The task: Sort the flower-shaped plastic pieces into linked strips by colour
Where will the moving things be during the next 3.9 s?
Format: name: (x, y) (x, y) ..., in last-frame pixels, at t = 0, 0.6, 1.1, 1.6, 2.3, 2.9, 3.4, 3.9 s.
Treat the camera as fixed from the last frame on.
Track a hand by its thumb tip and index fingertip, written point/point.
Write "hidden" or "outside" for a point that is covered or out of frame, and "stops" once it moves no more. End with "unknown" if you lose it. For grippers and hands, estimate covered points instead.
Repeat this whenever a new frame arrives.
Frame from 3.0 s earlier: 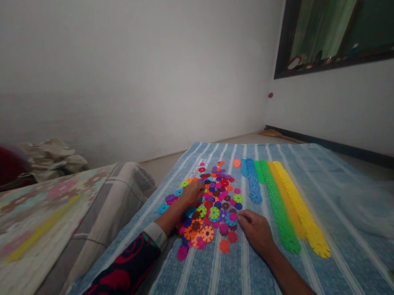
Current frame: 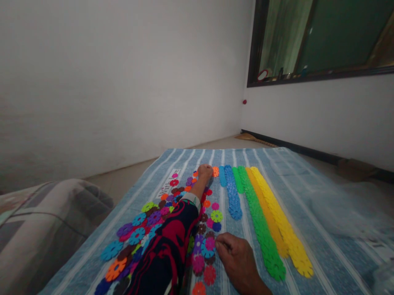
orange flower-shaped plastic piece: (178, 281) (178, 281) (178, 281) (178, 281) (185, 282) (190, 251) (208, 197) (215, 173)
left hand: (211, 171)/(213, 171) (213, 176)/(213, 173) (203, 180)/(204, 176) (166, 235)/(168, 236) (178, 284)/(176, 283) (188, 247)/(185, 250) unknown

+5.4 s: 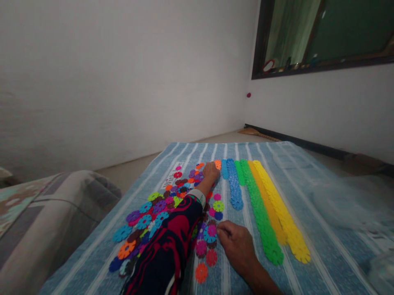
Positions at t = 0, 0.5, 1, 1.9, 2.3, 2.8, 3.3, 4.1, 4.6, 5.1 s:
orange flower-shaped plastic piece: hidden hidden hidden hidden hidden hidden hidden (195, 202) (215, 169) (215, 168)
left hand: (215, 170)/(215, 168) (201, 184)/(202, 185) (188, 230)/(191, 218) (189, 227)/(190, 214) (192, 228)/(192, 217) (191, 231)/(191, 222) (191, 232)/(191, 224) (189, 232)/(189, 225) (187, 233)/(189, 224) (186, 234)/(188, 224)
right hand: (219, 229)/(215, 235) (220, 230)/(215, 233) (221, 231)/(217, 233) (222, 232)/(219, 233) (220, 230)/(216, 228) (192, 217)/(196, 209) (195, 218)/(195, 213) (203, 196)/(205, 198) (223, 168)/(220, 169) (223, 167)/(220, 167)

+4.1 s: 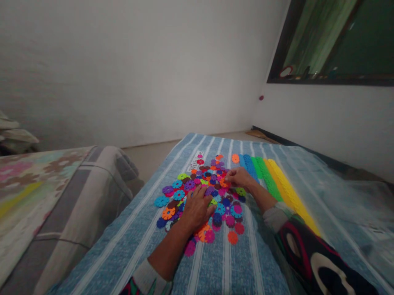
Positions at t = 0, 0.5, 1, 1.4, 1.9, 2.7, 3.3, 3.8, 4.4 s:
orange flower-shaped plastic piece: (225, 180) (235, 159) (234, 159) (233, 159) (235, 160) (235, 160) hidden hidden hidden
orange flower-shaped plastic piece: hidden hidden hidden hidden (203, 222) (205, 215) (234, 159) stops
left hand: (214, 206)/(213, 201) (211, 207)/(212, 201) (211, 208)/(211, 200) (212, 208)/(212, 201) (202, 196)/(207, 194) (200, 194)/(203, 196) stops
right hand: (226, 180)/(228, 181) (240, 159)/(237, 161) (239, 160)/(236, 159) (238, 161)/(235, 162) (216, 202)/(214, 206) (210, 213)/(211, 213) (239, 160)/(237, 160) (240, 159)/(238, 157) (225, 194)/(221, 197)

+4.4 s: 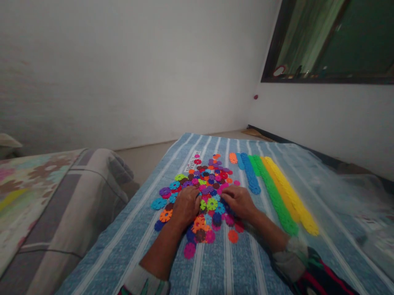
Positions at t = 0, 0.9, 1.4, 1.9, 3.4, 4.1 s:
left hand: (200, 196)/(202, 195) (184, 195)/(184, 189) (184, 196)/(184, 190) (185, 196)/(186, 192) (184, 198)/(186, 196) (184, 198)/(185, 200)
right hand: (224, 194)/(220, 197) (228, 209)/(226, 215) stops

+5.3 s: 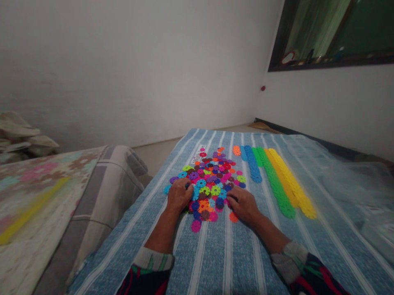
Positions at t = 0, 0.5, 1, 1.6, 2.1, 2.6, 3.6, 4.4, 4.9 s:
orange flower-shaped plastic piece: (204, 205) (204, 205) (204, 205) (204, 205) (202, 207) (204, 204) (235, 150) (235, 152) (234, 153)
left hand: (191, 185)/(192, 186) (191, 185)/(192, 187) (189, 185)/(191, 185) (183, 182)/(185, 182) stops
right hand: (229, 197)/(228, 202) (230, 197)/(227, 202) (230, 197)/(227, 201) (223, 200)/(220, 203) (203, 209)/(204, 204) (205, 208)/(209, 206) (241, 150)/(238, 150) (241, 149)/(237, 149) (220, 181)/(217, 184)

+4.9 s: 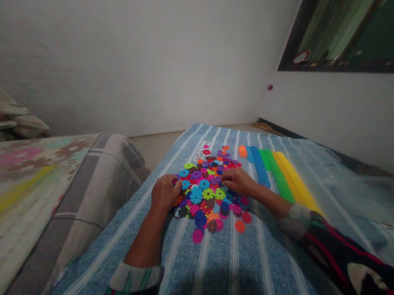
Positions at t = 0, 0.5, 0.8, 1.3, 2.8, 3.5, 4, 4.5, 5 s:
orange flower-shaped plastic piece: (213, 218) (213, 218) (211, 219) (219, 209) (242, 152) (244, 155) stops
left hand: (179, 181)/(180, 182) (178, 179)/(179, 180) (179, 179)/(179, 179) (179, 180)/(179, 180) (177, 181)/(177, 183) (178, 180)/(178, 180) (178, 179)/(178, 180) (174, 182)/(174, 187) (178, 197)/(173, 195)
right hand: (225, 183)/(222, 186) (210, 222)/(213, 212) (212, 229)/(213, 216) (222, 205)/(224, 206) (247, 152)/(243, 151) (215, 207)/(213, 208) (187, 245)/(191, 229) (197, 231)/(198, 222) (199, 228)/(200, 221)

